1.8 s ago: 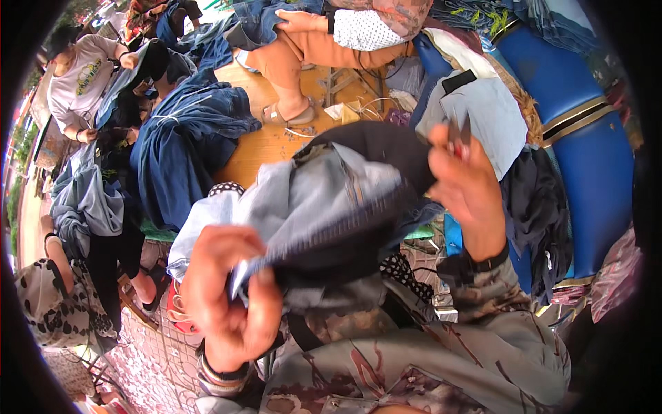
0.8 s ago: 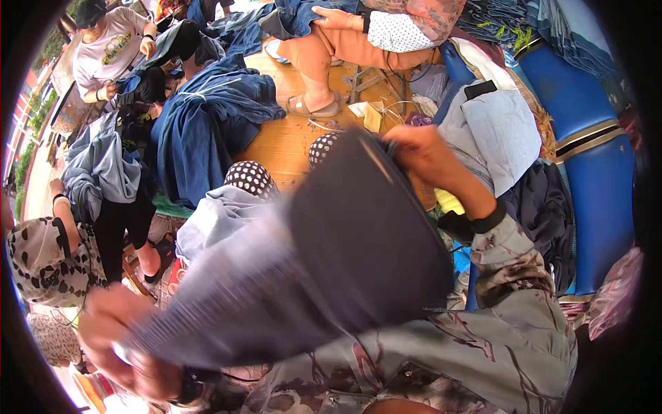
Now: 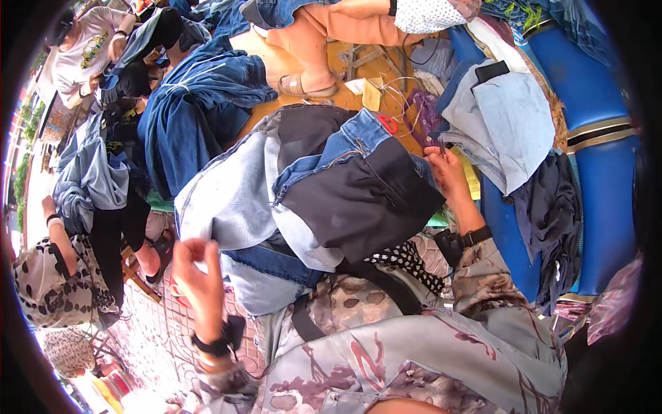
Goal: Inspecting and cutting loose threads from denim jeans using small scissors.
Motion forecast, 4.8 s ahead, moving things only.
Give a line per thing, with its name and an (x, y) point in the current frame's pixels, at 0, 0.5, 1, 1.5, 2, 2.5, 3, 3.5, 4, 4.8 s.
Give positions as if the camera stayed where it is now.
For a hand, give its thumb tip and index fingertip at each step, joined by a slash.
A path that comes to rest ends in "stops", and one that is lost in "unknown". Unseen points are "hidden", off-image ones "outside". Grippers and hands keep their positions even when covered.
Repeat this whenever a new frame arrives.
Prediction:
inside-out blue jeans with black waist panel: (300, 197) (289, 199) (303, 207) (336, 188) (248, 70) (303, 208) (311, 214) (317, 211) (310, 206) (281, 205)
small red-handled thread snips: (442, 150) hidden hidden hidden hidden (451, 217) (471, 244) hidden hidden hidden
left hand: (208, 245)/(203, 246) (294, 288)/(288, 257) (96, 275)/(102, 258) (278, 255)/(261, 204) (50, 195)/(40, 183) (176, 269)/(177, 255) (198, 297)/(200, 278) (244, 233)/(209, 192) (196, 218)/(197, 207) (115, 247)/(103, 219)
right hand: (430, 156)/(424, 152) (439, 205)/(441, 195) (533, 67)/(531, 74) (527, 73)/(523, 80) outside/(523, 10) (444, 222)/(447, 223) (462, 253)/(469, 257) (458, 253)/(460, 256) (451, 257)/(452, 257) (436, 253)/(434, 248)

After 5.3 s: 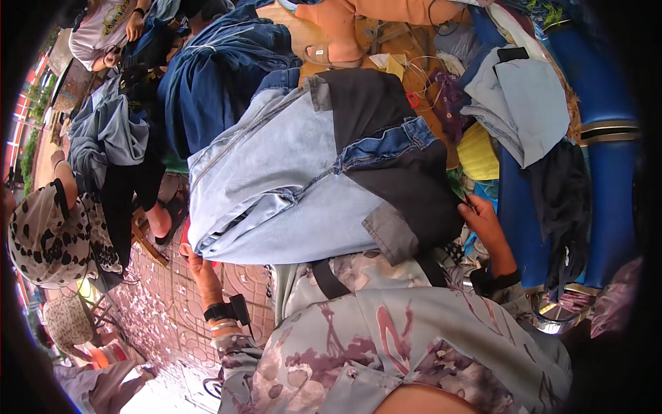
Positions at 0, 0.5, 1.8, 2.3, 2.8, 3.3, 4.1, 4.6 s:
inside-out blue jeans with black waist panel: (316, 176) (322, 169) (312, 136) (321, 139) (333, 147) (334, 148) (335, 153) (334, 156)
small red-handled thread snips: (469, 203) (483, 117) (361, 102) (367, 121) (368, 110) (367, 117) (372, 120) (375, 125)
left hand: (208, 250)/(203, 238) (204, 203)/(194, 177) (332, 137)/(330, 147) (322, 138)/(328, 142) (341, 127)/(342, 125) (313, 120)/(320, 124) (322, 125)/(327, 131) (306, 132)/(314, 137)
right hand: (459, 206)/(463, 213) (472, 118)/(463, 117) (356, 111)/(348, 96) (354, 127)/(355, 120) (351, 116)/(356, 121) (351, 125)/(356, 125) (354, 129)/(359, 128) (358, 135)/(364, 132)

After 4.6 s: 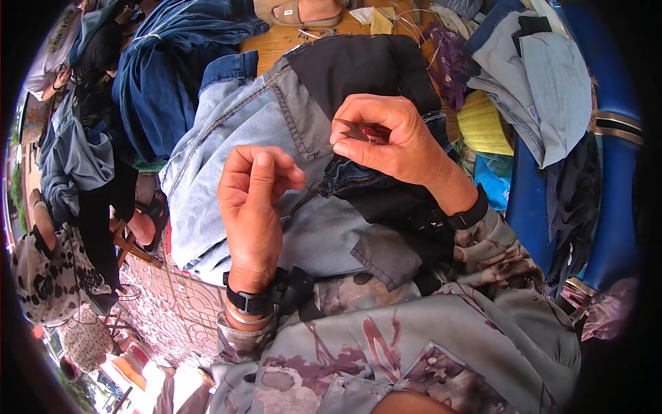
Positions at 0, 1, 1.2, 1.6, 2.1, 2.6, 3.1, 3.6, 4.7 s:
inside-out blue jeans with black waist panel: (308, 171) (311, 182) (312, 184) (307, 195) (302, 184) (286, 152) (293, 147) (306, 155) (313, 182)
small red-handled thread snips: (362, 131) (360, 125) (345, 191) (335, 195) (313, 174) (335, 115) (342, 140) (334, 90) (442, 165)
left hand: (263, 154)/(275, 158) (289, 161)/(302, 161) (288, 162)/(301, 163) (289, 163)/(300, 165) (296, 166)/(303, 172) (311, 178)/(315, 181) (297, 158)/(293, 132) (300, 132)/(308, 119) (343, 182)/(306, 112)
right hand: (339, 148)/(346, 143) (356, 153)/(346, 145) (351, 177)/(330, 209) (331, 178)/(320, 206) (325, 175)/(314, 202) (332, 132)/(335, 101) (351, 140)/(344, 127) (322, 98)/(336, 79) (390, 176)/(400, 155)

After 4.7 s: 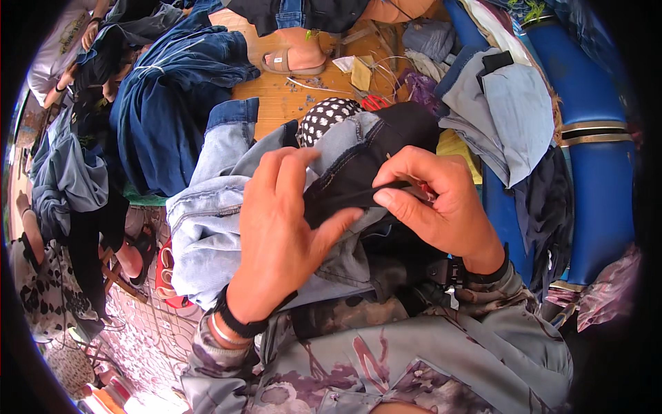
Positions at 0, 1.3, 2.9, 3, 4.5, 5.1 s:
inside-out blue jeans with black waist panel: (321, 207) (324, 219) (317, 220) (317, 221) (320, 224) (320, 229)
small red-handled thread snips: (419, 187) (371, 145) (381, 167) (381, 168) (365, 162) (365, 163)
left hand: (342, 209)/(315, 151) (326, 213)/(339, 184) (318, 186)/(334, 175) (319, 187)/(334, 177) (312, 162)/(309, 170) (318, 163)/(315, 174)
right hand: (381, 198)/(387, 183) (344, 173)/(351, 163) (360, 185)/(360, 171) (360, 185)/(361, 172) (369, 171)/(369, 155) (361, 176)/(369, 165)

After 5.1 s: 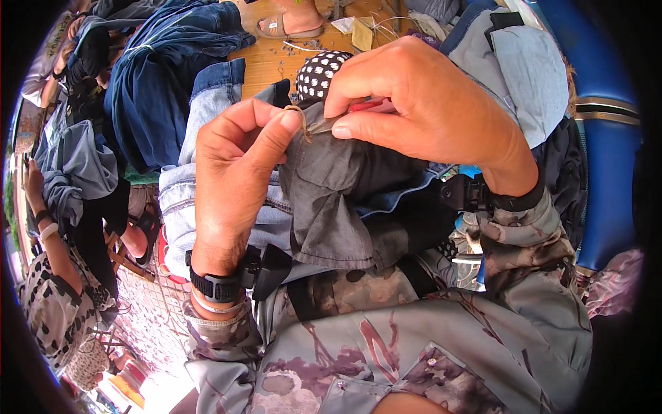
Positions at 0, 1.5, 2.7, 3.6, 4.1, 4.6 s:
inside-out blue jeans with black waist panel: (305, 191) (303, 183) (301, 190) (288, 189) stops
small red-handled thread snips: (352, 113) (350, 62) (340, 115) (357, 100) (316, 98) (347, 88)
left hand: (296, 116)/(295, 129) (277, 101)/(279, 102) (267, 111)/(280, 121) (88, 203)/(95, 198) (165, 279)/(154, 277) (309, 149)/(299, 122)
right hand: (347, 128)/(357, 116) (332, 86)/(325, 69) (336, 126)/(343, 114) (349, 117)/(354, 108) (314, 114)/(322, 97) (330, 106)/(341, 106)

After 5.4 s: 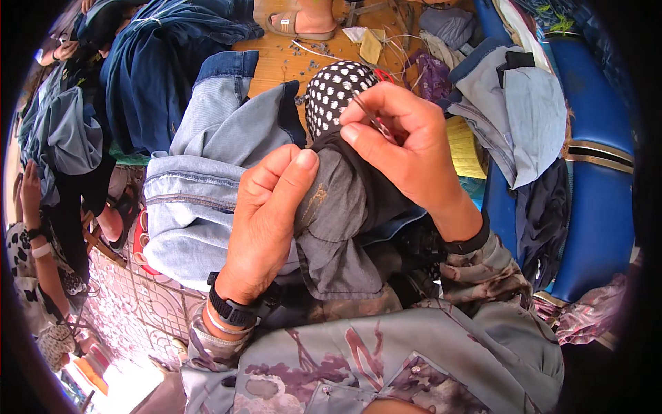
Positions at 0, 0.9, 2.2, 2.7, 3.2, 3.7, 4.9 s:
inside-out blue jeans with black waist panel: (310, 207) (307, 220) (318, 228) (316, 211) (313, 207) (294, 224) (286, 190)
small red-handled thread snips: (374, 120) (377, 160) (362, 189) (406, 147) (367, 123) (329, 182) (399, 150)
left hand: (306, 152)/(306, 190) (307, 156)/(327, 167) (316, 159)/(329, 177) (293, 135)/(320, 139) (327, 231)/(289, 157) (264, 197)/(267, 190) (185, 99)/(199, 99)
right hand: (343, 133)/(349, 123) (343, 181)/(327, 153) (366, 191)/(375, 183) (381, 167)/(382, 146) (351, 138)/(353, 116) (342, 171)/(302, 162) (381, 154)/(377, 144)

